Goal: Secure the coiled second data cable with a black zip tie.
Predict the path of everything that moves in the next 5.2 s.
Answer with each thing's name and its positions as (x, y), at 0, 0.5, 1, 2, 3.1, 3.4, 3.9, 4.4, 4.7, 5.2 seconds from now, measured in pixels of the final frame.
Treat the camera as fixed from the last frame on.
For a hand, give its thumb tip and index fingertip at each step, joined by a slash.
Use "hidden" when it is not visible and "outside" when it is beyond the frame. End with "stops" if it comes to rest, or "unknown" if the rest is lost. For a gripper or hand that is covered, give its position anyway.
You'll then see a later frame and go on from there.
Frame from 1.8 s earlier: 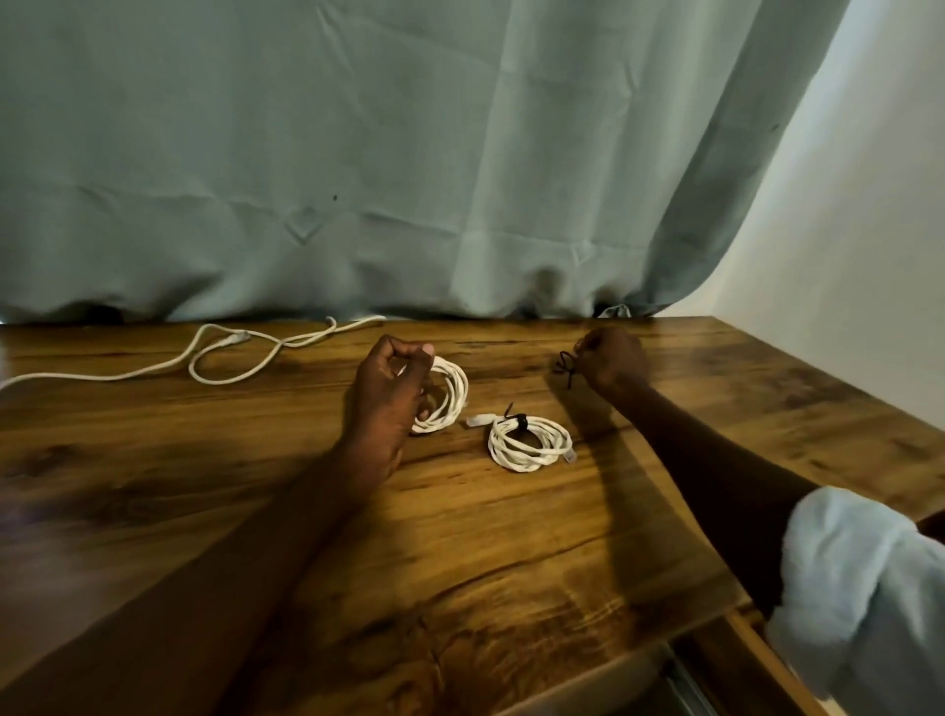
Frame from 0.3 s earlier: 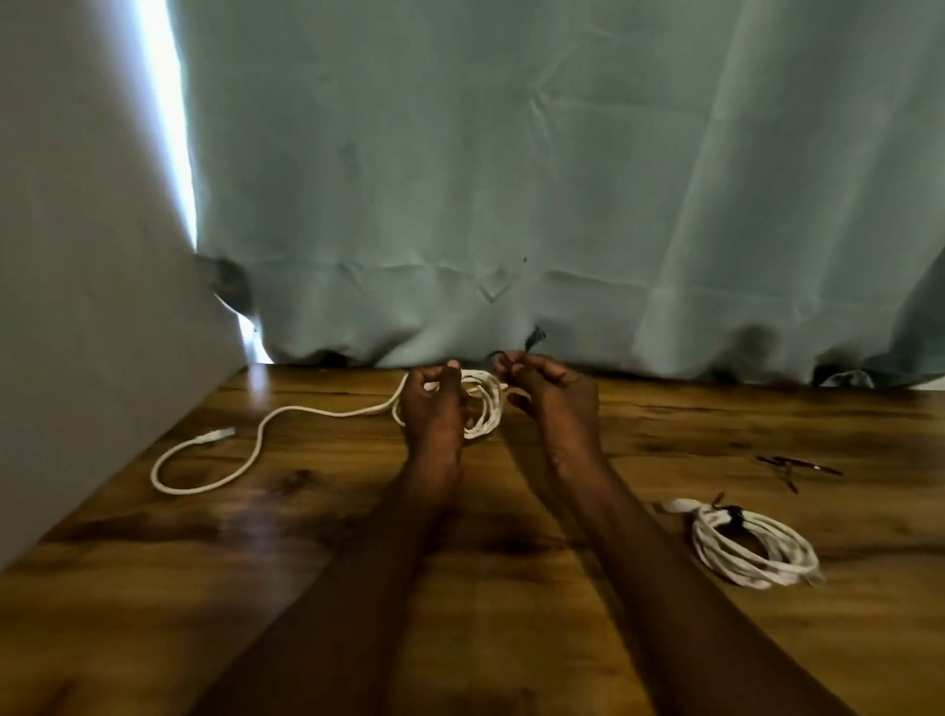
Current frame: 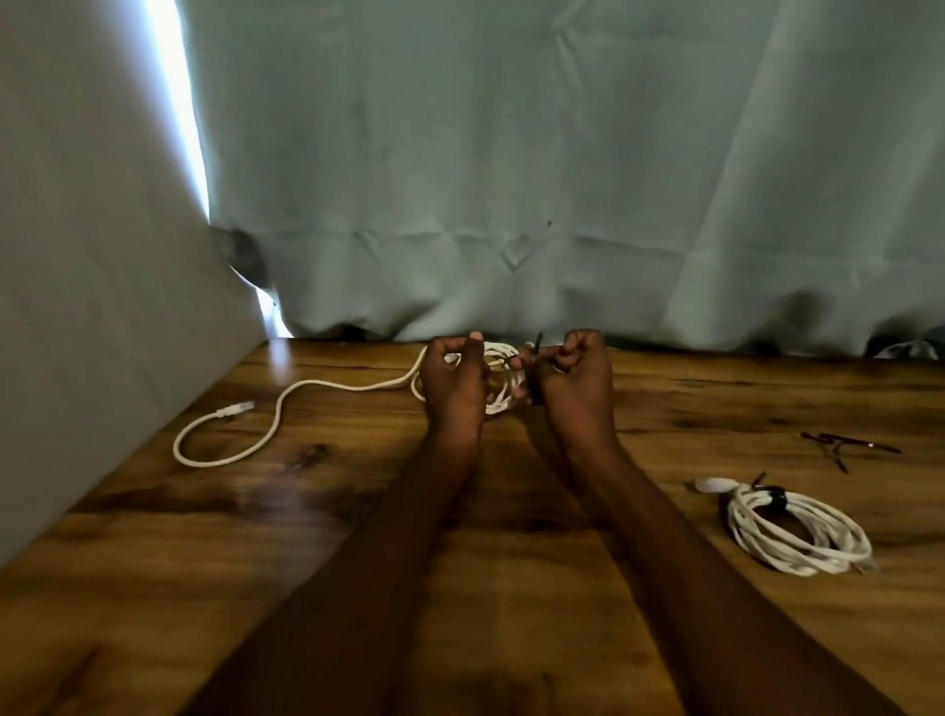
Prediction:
coiled white data cable: (493, 376) (439, 399) (433, 383) (510, 369) (506, 378) (500, 380) (420, 386) (447, 398) (457, 407) (470, 424)
black zip tie: (529, 354) (487, 356) (468, 395) (494, 384) (490, 376) (470, 363) (423, 365) (462, 373) (473, 388) (500, 365)
left hand: (474, 336)/(471, 346) (419, 352)/(415, 361) (415, 335)/(408, 347) (490, 344)/(490, 361) (488, 338)/(483, 358) (475, 340)/(488, 336) (393, 328)/(415, 335) (425, 343)/(444, 344) (435, 356)/(462, 359) (491, 357)/(497, 375)
right hand: (527, 360)/(553, 348) (505, 358)/(502, 346) (478, 391)/(476, 390) (497, 373)/(506, 387) (488, 355)/(498, 393) (477, 356)/(484, 393) (463, 355)/(460, 360) (493, 327)/(484, 333) (507, 332)/(484, 334) (505, 348)/(501, 351)

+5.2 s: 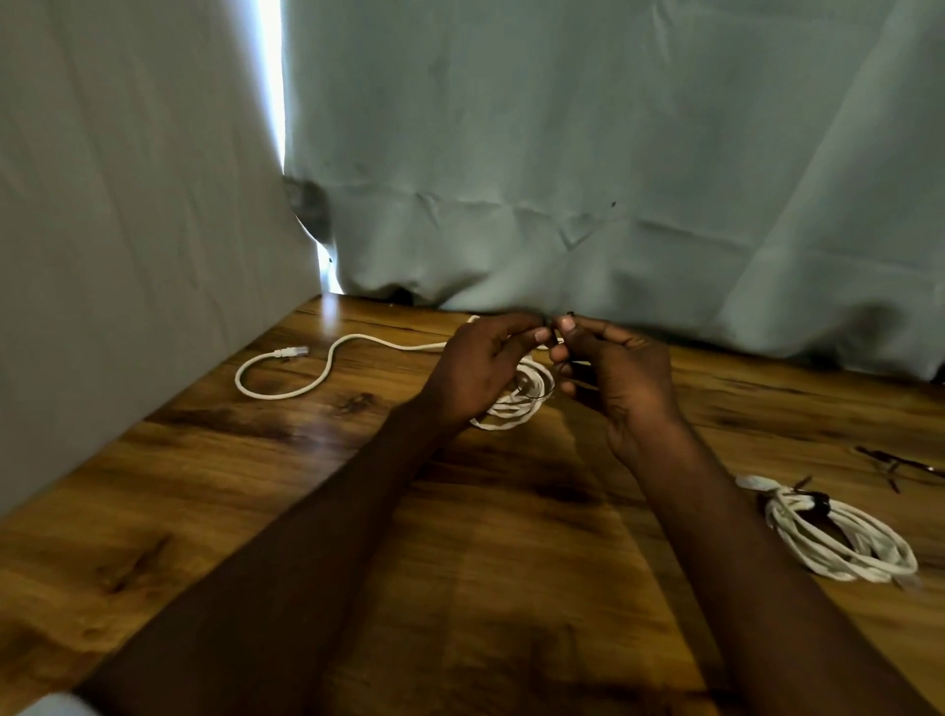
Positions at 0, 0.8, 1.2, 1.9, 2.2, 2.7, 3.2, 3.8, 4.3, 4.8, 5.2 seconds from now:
coiled white data cable: (515, 391) (504, 393) (513, 388) (511, 388) (512, 389) (511, 391) (520, 404) (500, 375) (498, 381) (523, 372) (537, 363)
black zip tie: (552, 337) (556, 347) (558, 365) (552, 369) (557, 375) (542, 380) (545, 390) (537, 356) (506, 353) (540, 339) (560, 335)
left hand: (543, 328)/(547, 347) (556, 342)/(550, 333) (560, 336)/(555, 330) (547, 337)/(544, 330) (551, 340)/(550, 334) (549, 337)/(546, 337) (558, 341)/(554, 343) (504, 303)/(515, 329) (480, 291)/(479, 336) (482, 291)/(509, 352) (527, 327)/(534, 320)
right hand: (560, 321)/(555, 323) (561, 329)/(565, 333) (561, 327)/(569, 330) (570, 326)/(560, 329) (568, 328)/(560, 327) (558, 340)/(555, 325) (561, 344)/(562, 342) (594, 356)/(591, 341) (483, 386)/(506, 361) (522, 349)/(530, 354) (537, 341)/(545, 342)

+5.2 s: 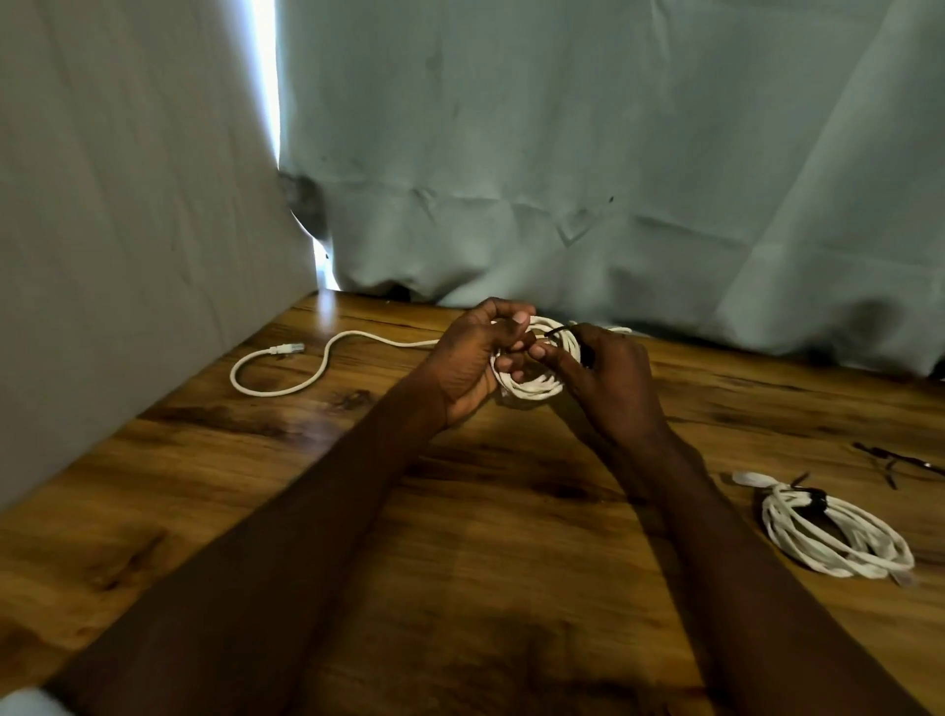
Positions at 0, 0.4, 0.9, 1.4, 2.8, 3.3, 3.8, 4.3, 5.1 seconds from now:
coiled white data cable: (534, 359) (527, 359) (530, 370) (527, 354) (526, 360) (571, 406) (538, 364) (510, 376) (504, 374)
black zip tie: (557, 331) (554, 340) (543, 332) (534, 338) (533, 326) (586, 367) (538, 330) (518, 354) (507, 350)
left hand: (524, 322)/(531, 315) (522, 326)/(524, 319) (542, 336)/(538, 311) (523, 326)/(530, 318) (518, 327)/(521, 326) (575, 374)/(588, 356) (522, 329)/(533, 329) (504, 342)/(516, 351) (508, 343)/(512, 343)
right hand: (534, 336)/(543, 337) (571, 339)/(563, 353) (559, 331)/(553, 342) (533, 356)/(525, 362) (556, 324)/(542, 331) (587, 358)/(592, 376) (587, 347)/(583, 356) (526, 364)/(527, 366) (524, 355)/(508, 345)

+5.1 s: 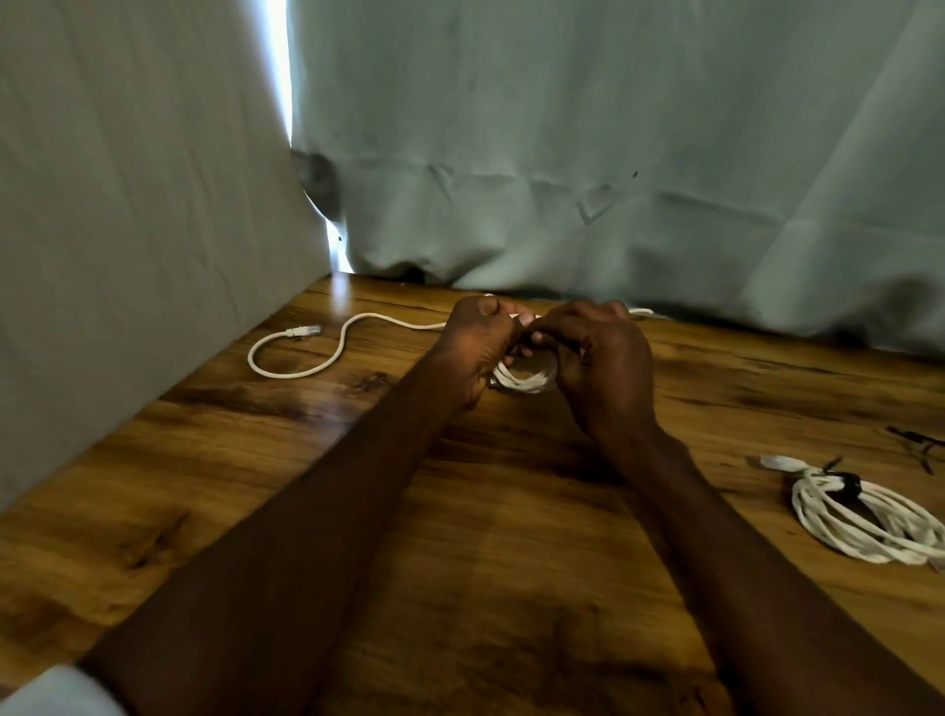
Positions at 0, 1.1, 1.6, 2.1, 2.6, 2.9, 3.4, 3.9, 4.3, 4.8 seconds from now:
coiled white data cable: (523, 356) (551, 379) (591, 377) (589, 378) (523, 352) (520, 356) (561, 382) (580, 387) (573, 363) (533, 363)
black zip tie: (527, 331) (588, 293) (612, 341) (611, 347) (534, 323) (532, 328) (572, 350) (596, 356) (577, 327) (546, 329)
left hand: (527, 324)/(532, 324) (548, 343)/(547, 324) (599, 358)/(604, 328) (597, 352)/(615, 334) (521, 333)/(538, 317) (530, 335)/(535, 319) (564, 362)/(572, 349) (585, 365)/(596, 341) (565, 340)/(576, 322) (554, 347)/(549, 343)
right hand: (545, 336)/(529, 326) (574, 311)/(571, 299) (613, 335)/(612, 317) (602, 331)/(594, 334) (534, 352)/(527, 336) (528, 345)/(529, 329) (590, 325)/(591, 331) (591, 357)/(584, 347) (587, 311)/(582, 334) (565, 334)/(554, 325)

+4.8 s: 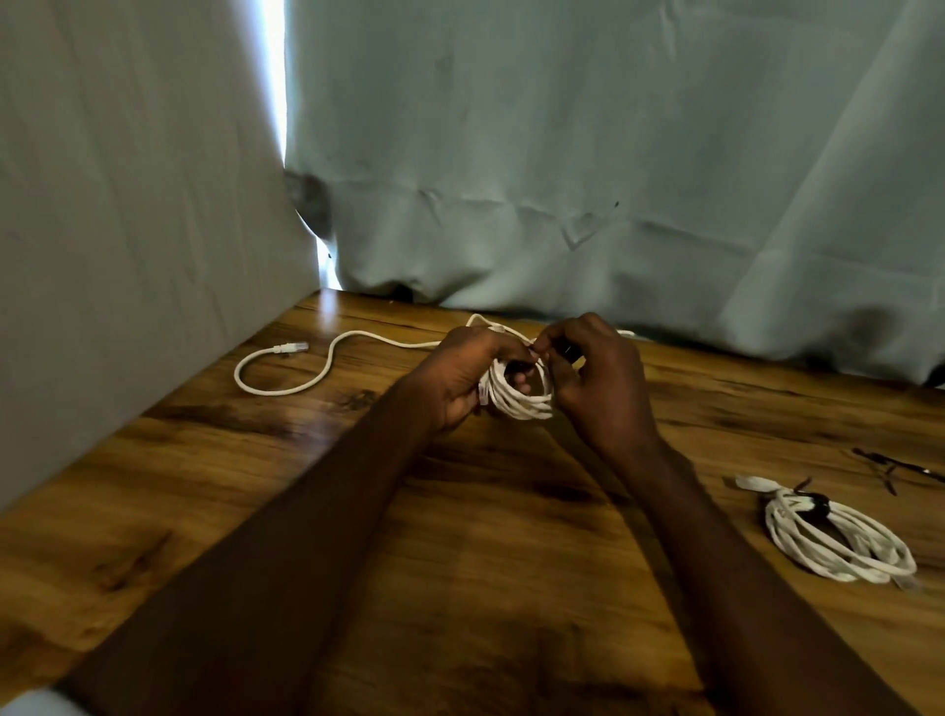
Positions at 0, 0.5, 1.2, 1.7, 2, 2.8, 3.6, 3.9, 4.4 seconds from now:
black zip tie: (532, 351) (526, 356) (520, 349) (523, 355) (528, 361) (529, 360) (533, 371) (536, 365) (531, 361)
left hand: (539, 369)/(534, 364) (522, 355)/(527, 353) (520, 347)/(524, 349) (525, 354)/(525, 351) (527, 357)/(528, 357) (525, 356)/(530, 356) (535, 362)/(531, 364) (538, 357)/(525, 357) (529, 354)/(527, 355)
right hand: (549, 356)/(539, 347) (533, 360)/(529, 348) (530, 349)/(531, 347) (537, 355)/(536, 353) (517, 370)/(536, 364) (537, 370)/(541, 361) (530, 380)/(545, 376) (537, 370)/(546, 374) (544, 372)/(539, 353)

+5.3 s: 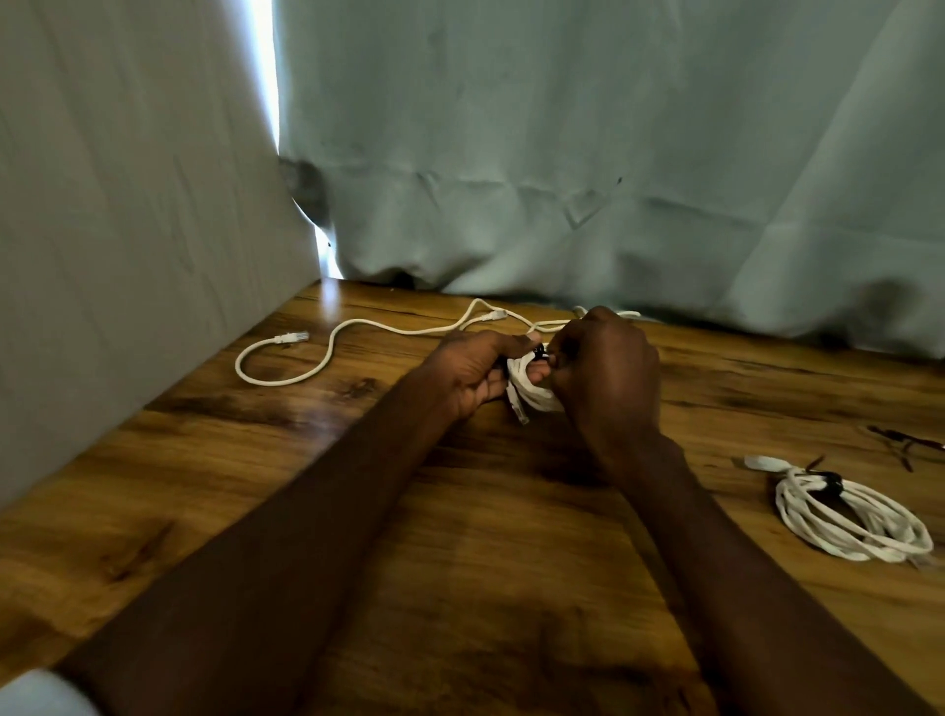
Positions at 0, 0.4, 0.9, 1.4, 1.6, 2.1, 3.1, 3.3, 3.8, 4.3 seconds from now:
right hand: (553, 358)/(556, 351) (530, 369)/(550, 352) (551, 357)/(550, 353) (551, 352)/(548, 346) (556, 345)/(553, 344) (562, 340)/(559, 343) (565, 345)/(564, 347) (557, 353)/(561, 350) (556, 356)/(565, 358) (567, 347)/(557, 332)

